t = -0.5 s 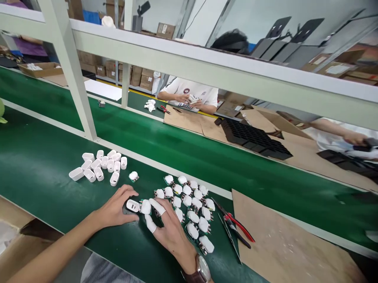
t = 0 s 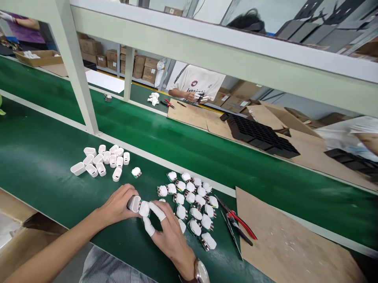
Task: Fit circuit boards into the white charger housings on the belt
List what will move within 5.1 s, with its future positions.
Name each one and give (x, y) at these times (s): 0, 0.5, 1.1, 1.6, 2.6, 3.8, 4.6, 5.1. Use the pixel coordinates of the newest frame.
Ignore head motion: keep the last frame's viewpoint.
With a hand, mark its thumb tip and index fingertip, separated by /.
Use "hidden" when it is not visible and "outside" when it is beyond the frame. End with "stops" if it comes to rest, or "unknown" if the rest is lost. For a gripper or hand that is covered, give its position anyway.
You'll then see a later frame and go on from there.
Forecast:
white charger housing: (134, 204) (134, 205) (135, 205) (136, 202) (161, 201) (182, 153) stops
white-capped circuit board: (144, 208) (141, 206) (139, 206) (136, 202) (145, 195) hidden hidden hidden
white charger housing: hidden hidden hidden hidden (132, 159) (128, 158) (144, 195) (142, 196)
white-capped circuit board: (162, 191) (162, 191) (162, 191) (162, 191) (162, 191) (157, 183) (154, 199) (149, 199)
left hand: (140, 212)/(138, 198) (141, 209)/(138, 198) (140, 209)/(138, 198) (138, 210)/(141, 198) (141, 196)/(142, 200) (133, 158)/(126, 157) (143, 203)/(145, 183) (143, 203)/(148, 185)
right hand: (150, 215)/(149, 203) (147, 214)/(143, 204) (147, 214)/(142, 211) (140, 213)/(137, 204) (172, 200)/(168, 198) (165, 190)/(162, 188) (162, 206)/(159, 192) (164, 210)/(153, 208)

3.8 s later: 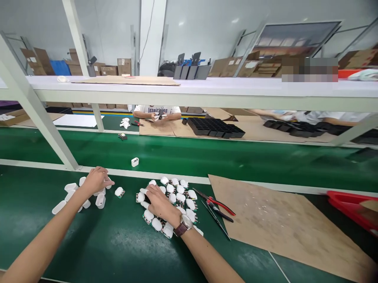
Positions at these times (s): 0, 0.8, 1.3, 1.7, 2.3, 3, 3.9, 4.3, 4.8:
white charger housing: (108, 182) (125, 209) (119, 209) (119, 209) (119, 209) (118, 208) (122, 205) (128, 164) (126, 162)
white-capped circuit board: (141, 197) (135, 211) (133, 214) (131, 214) (128, 212) (129, 212) (128, 212) hidden hidden
left hand: (113, 181)/(108, 182) (130, 221)/(128, 200) (129, 220)/(129, 201) (130, 220)/(129, 201) (127, 220)/(126, 200) (127, 222)/(126, 200) (126, 216)/(126, 221) (126, 169)/(124, 171) (113, 182)/(109, 179)
right hand: (148, 201)/(145, 200) (143, 215)/(135, 203) (147, 219)/(136, 220) (143, 217)/(136, 221) (131, 217)/(124, 213) (129, 218)/(125, 214) (153, 217)/(152, 211) (152, 223)/(146, 217) (153, 218)/(145, 214)

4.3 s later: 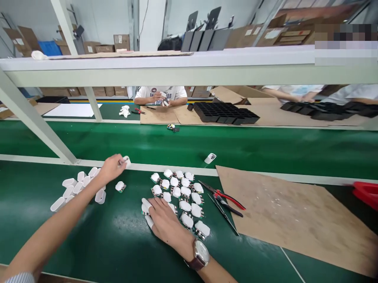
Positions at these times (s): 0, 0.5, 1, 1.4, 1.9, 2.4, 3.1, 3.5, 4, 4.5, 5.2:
white-capped circuit board: (120, 186) (120, 186) (120, 186) (120, 186) (120, 186) (120, 186) (120, 186) (120, 186) (120, 186) (130, 190) (128, 204)
white charger housing: (125, 162) (167, 168) stops
white charger housing: (100, 197) (100, 197) (126, 208) (131, 211) (128, 213) (125, 213) (122, 210) (123, 207) (105, 154) (104, 160) (104, 160)
white-capped circuit board: (145, 208) (146, 206) (139, 206) (136, 211) (136, 214) (134, 213) (131, 211) (134, 208) hidden hidden hidden
white charger housing: hidden hidden (101, 184) (101, 184) (101, 184) (101, 184) (101, 184) (101, 184) (101, 184) (99, 185) (122, 206)
left hand: (126, 164)/(123, 165) (111, 179)/(107, 176) (126, 214)/(128, 211) (136, 220)/(133, 200) (137, 220)/(136, 205) (136, 218)/(136, 207) (133, 218)/(135, 202) (130, 214)/(131, 218) (112, 154)/(112, 154) (103, 190)/(101, 192) (127, 214)/(124, 194)
right hand: (155, 219)/(148, 213) (155, 214)/(147, 210) (145, 210)/(140, 201) (146, 217)/(137, 206) (144, 220)/(136, 208) (144, 220)/(134, 211) (137, 218)/(132, 213) (159, 202)/(154, 198) (137, 195)/(130, 191) (133, 197)/(131, 194) (134, 209)/(128, 202)

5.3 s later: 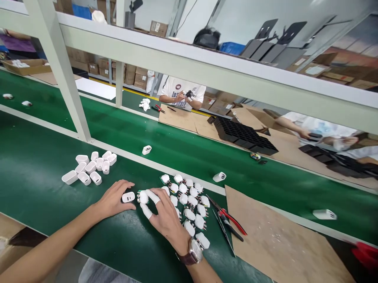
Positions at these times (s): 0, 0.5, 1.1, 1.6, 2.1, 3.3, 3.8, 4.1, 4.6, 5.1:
white-capped circuit board: (143, 197) (138, 203) (135, 203) (134, 201) (133, 201) hidden hidden hidden hidden hidden
white charger housing: (128, 197) (131, 201) (131, 201) (132, 200) (131, 199) (157, 186) (158, 146) stops
white charger housing: hidden hidden (113, 159) (113, 159) (113, 159) (113, 159) (113, 159) (115, 157) (136, 196) (135, 198)
white-capped circuit board: hidden (165, 191) (165, 191) (165, 191) (165, 191) (165, 191) (165, 188) (152, 189) (156, 200) (143, 200)
left hand: (133, 206)/(135, 185) (138, 205)/(136, 196) (137, 205)/(136, 197) (138, 209)/(136, 201) (135, 206)/(133, 202) (137, 183)/(132, 186) (131, 141)/(127, 141) (120, 161)/(112, 159) (140, 213)/(140, 191) (138, 206)/(141, 188)
right hand: (147, 202)/(145, 193) (144, 211)/(142, 201) (145, 209)/(138, 206) (136, 212)/(136, 213) (133, 211)/(132, 207) (176, 211)/(171, 208) (173, 200)/(163, 193) (159, 196)/(155, 198) (159, 204)/(157, 193) (149, 206)/(143, 199)

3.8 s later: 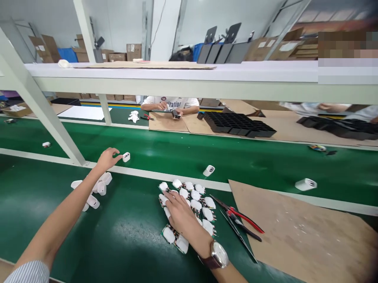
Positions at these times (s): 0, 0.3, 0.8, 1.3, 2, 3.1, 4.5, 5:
white charger housing: (107, 178) (108, 177) (132, 215) (131, 217) (132, 216) (146, 204) (177, 173) (177, 173)
white-capped circuit board: (163, 199) (151, 203) (152, 215) (139, 217) (137, 216) (140, 202) hidden hidden
white-capped circuit board: (9, 152) (9, 152) (9, 152) (9, 152) (9, 152) (9, 152) hidden (158, 197)
white-capped circuit board: (46, 145) (46, 145) (46, 145) (46, 145) hidden hidden hidden (144, 189)
left hand: (121, 157)/(118, 158) (113, 180)/(105, 180) (139, 232)/(136, 208) (137, 225)/(137, 205) (136, 227)/(136, 204) (137, 205)/(140, 204) unknown
right hand: (173, 210)/(161, 205) (158, 208)/(154, 212) (156, 219)/(150, 207) (146, 223)/(137, 216) (139, 226)/(135, 221) (164, 213)/(163, 203) unknown

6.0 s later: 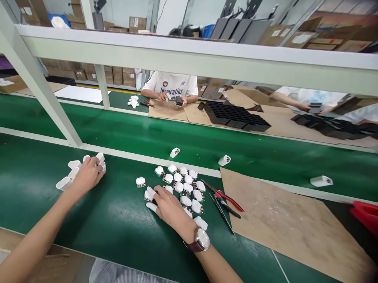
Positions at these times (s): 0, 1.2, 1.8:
white-capped circuit board: (149, 194) (135, 198) (130, 198)
white charger housing: (102, 167) (128, 196) (127, 198)
left hand: (104, 169)/(102, 172) (131, 202)/(135, 187) (131, 204)/(131, 184)
right hand: (154, 201)/(154, 203) (145, 204)/(139, 193) (145, 205)/(135, 201)

